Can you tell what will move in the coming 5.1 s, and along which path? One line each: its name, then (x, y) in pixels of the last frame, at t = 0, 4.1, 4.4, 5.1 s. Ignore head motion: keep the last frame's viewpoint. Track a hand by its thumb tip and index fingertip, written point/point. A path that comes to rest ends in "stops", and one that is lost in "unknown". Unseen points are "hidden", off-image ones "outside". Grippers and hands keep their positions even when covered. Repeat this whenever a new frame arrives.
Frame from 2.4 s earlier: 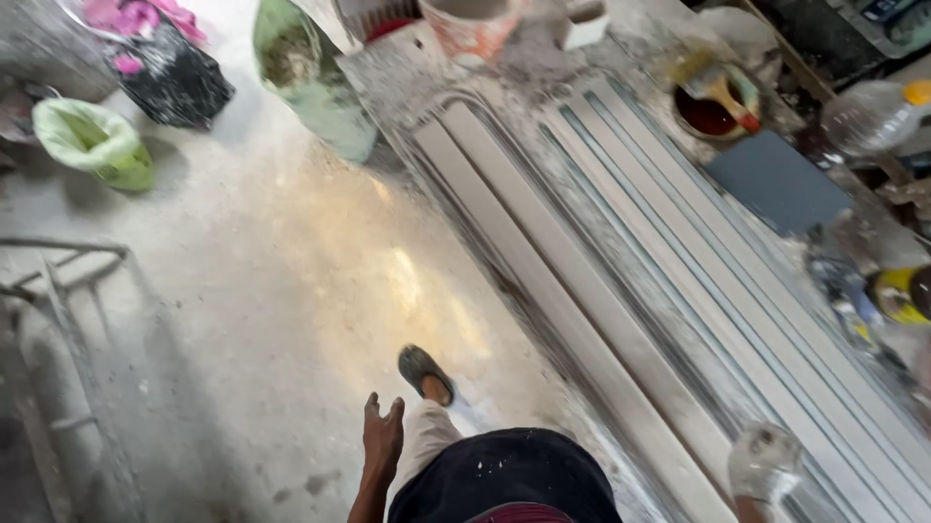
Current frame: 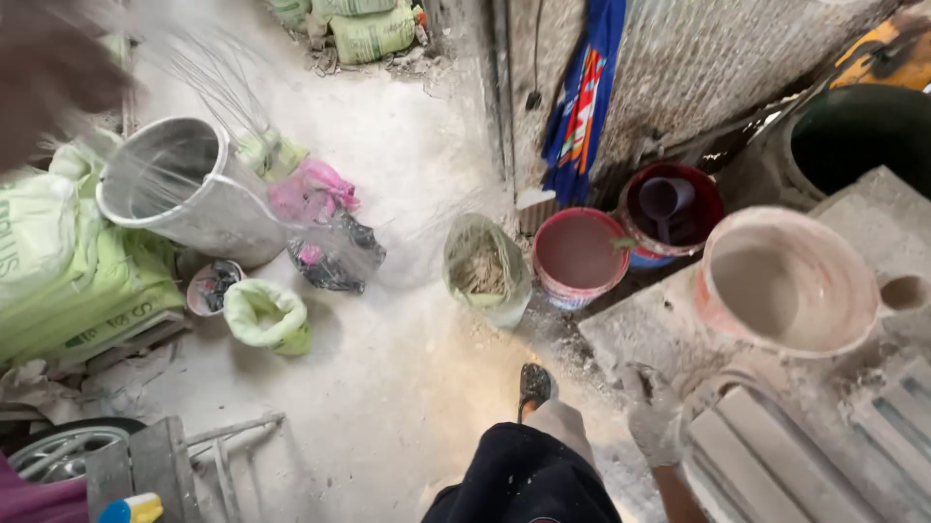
right hand: (629, 371)/(625, 369) outside outside outside

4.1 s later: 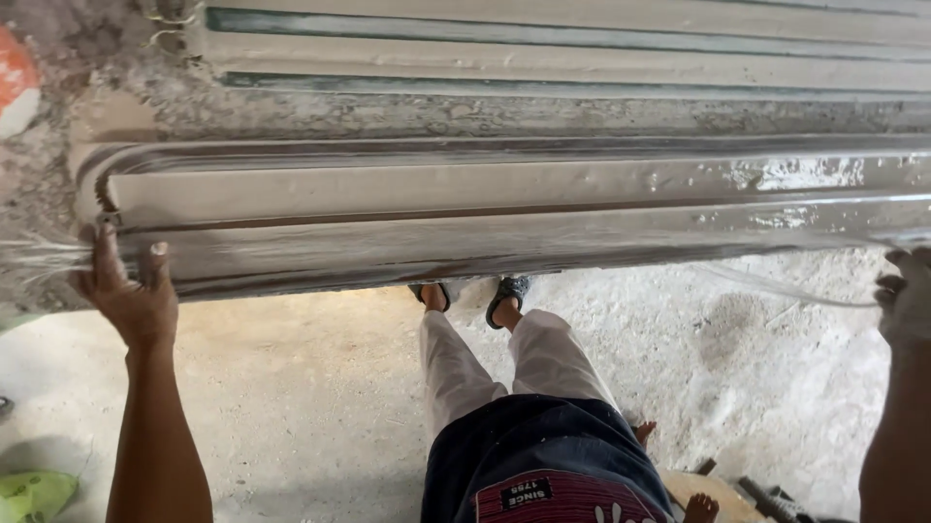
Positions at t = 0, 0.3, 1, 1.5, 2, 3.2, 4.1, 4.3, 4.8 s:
bundle of white fiberglass strands: (684, 232) (685, 232) (577, 232) (670, 210) (661, 187) (602, 235) (689, 238) (693, 237) (685, 232)
left hand: (162, 247)/(108, 228) (156, 266)/(84, 256) (801, 330)/(776, 276) (883, 217)/(861, 216) (788, 177)/(801, 180) (714, 222)/(685, 239) outside outside outside
right hand: (900, 264)/(907, 257) (853, 243)/(855, 235) (800, 249)/(776, 244) (913, 293)/(844, 297) outside outside outside outside outside

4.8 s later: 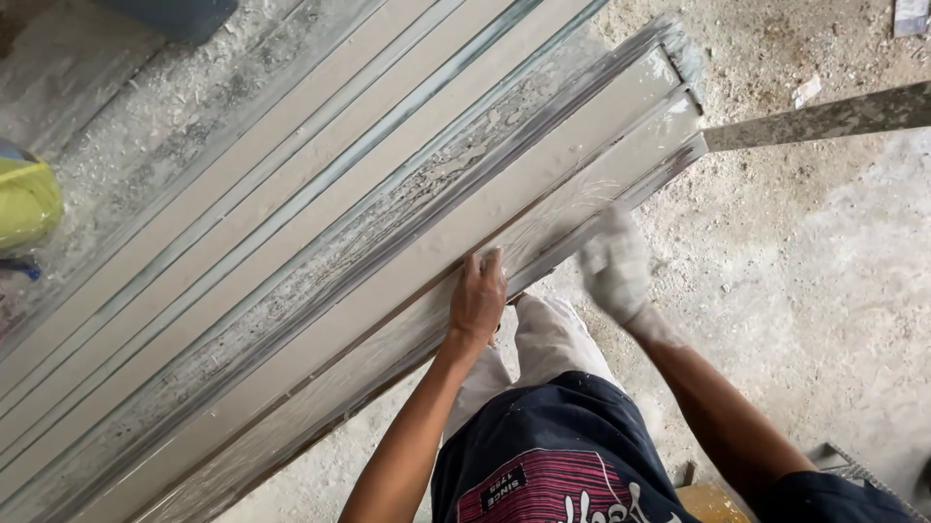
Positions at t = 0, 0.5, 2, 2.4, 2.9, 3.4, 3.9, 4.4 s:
left hand: (501, 273)/(496, 249) (521, 269)/(517, 238) (438, 331)/(407, 297) (367, 290)/(351, 266) (345, 318)/(339, 302) (259, 434)/(254, 415) (178, 512)/(155, 489) outside
right hand: (581, 243)/(594, 212) (574, 264)/(587, 213) (490, 285)/(504, 231) (384, 288)/(380, 235) (358, 317)/(369, 268) (288, 434)/(285, 384) (204, 498)/(201, 451) outside/(97, 513)

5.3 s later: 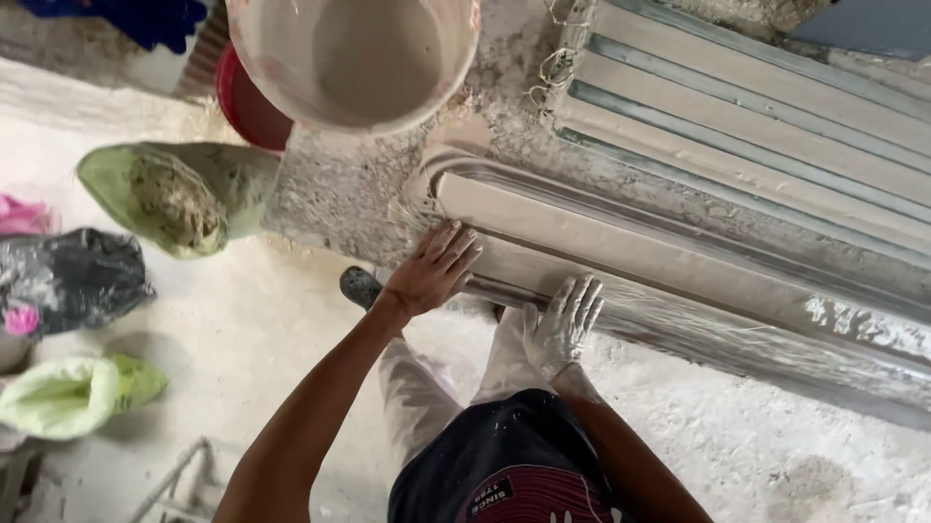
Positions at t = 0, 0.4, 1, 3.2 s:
left hand: (472, 281)/(478, 248) (456, 256)/(477, 239) (449, 245)/(466, 228) unknown
right hand: (528, 304)/(576, 277) (484, 282)/(531, 261) (473, 266)/(520, 251) (360, 253)/(354, 240)

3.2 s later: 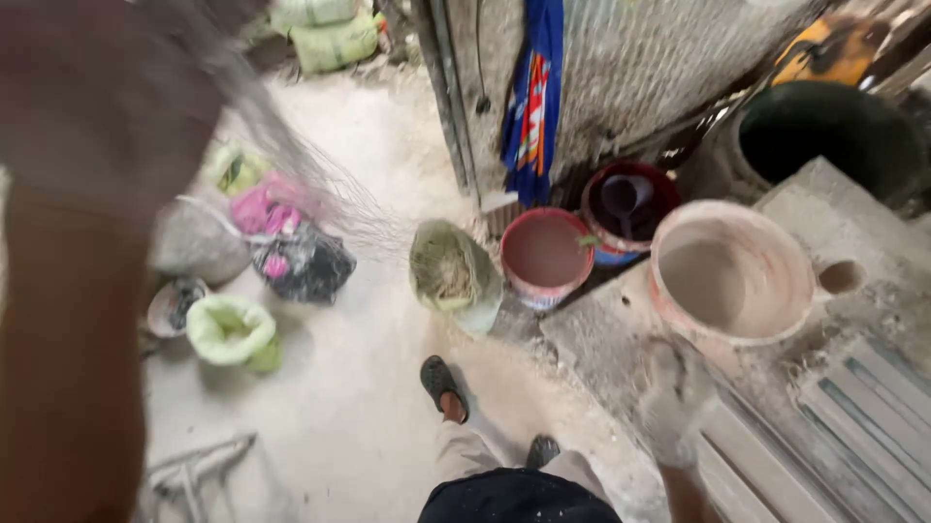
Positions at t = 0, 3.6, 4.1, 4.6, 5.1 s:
bundle of white fiberglass strands: (269, 131) outside outside outside outside
left hand: outside (604, 342)/(613, 321) outside outside outside
right hand: (657, 354)/(655, 343) outside outside outside outside

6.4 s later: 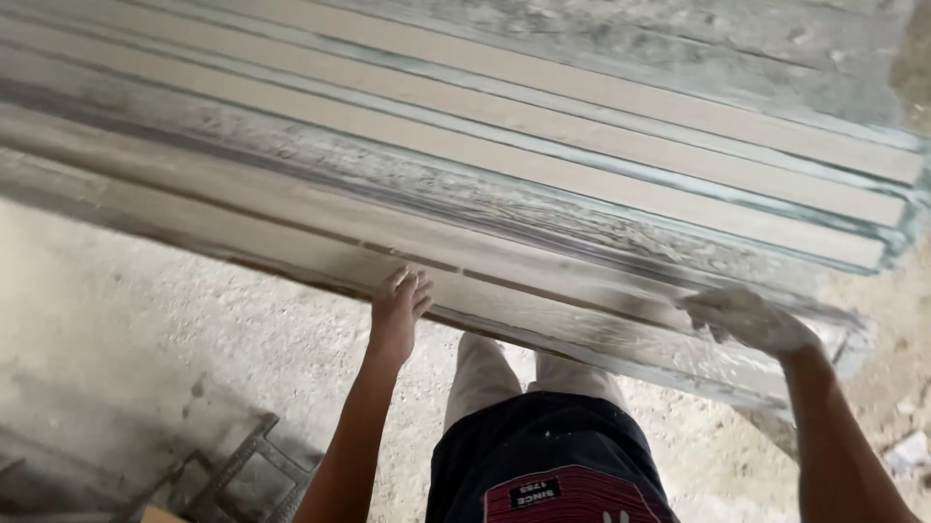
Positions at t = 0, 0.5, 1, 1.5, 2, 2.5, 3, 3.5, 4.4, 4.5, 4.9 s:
bundle of white fiberglass strands: (313, 211) (403, 238) (415, 240) (372, 236) stops
left hand: (411, 274)/(412, 267) (531, 271)/(532, 257) (527, 282)/(538, 273) (542, 292)/(557, 272) (615, 320)/(621, 269) (590, 334)/(606, 294) (496, 315)/(494, 268) (354, 255)/(343, 207) (124, 177)/(116, 133) (102, 178)/(95, 134) (3, 138)/outside
right hand: (692, 307)/(677, 305) (683, 318)/(678, 316) (711, 342)/(713, 343) (566, 326)/(605, 295) (634, 329)/(679, 307) (591, 354)/(631, 319) (562, 344)/(604, 313) (419, 273)/(458, 238) (183, 208)/(216, 172) (156, 197)/(188, 161) (64, 157)/(100, 122)

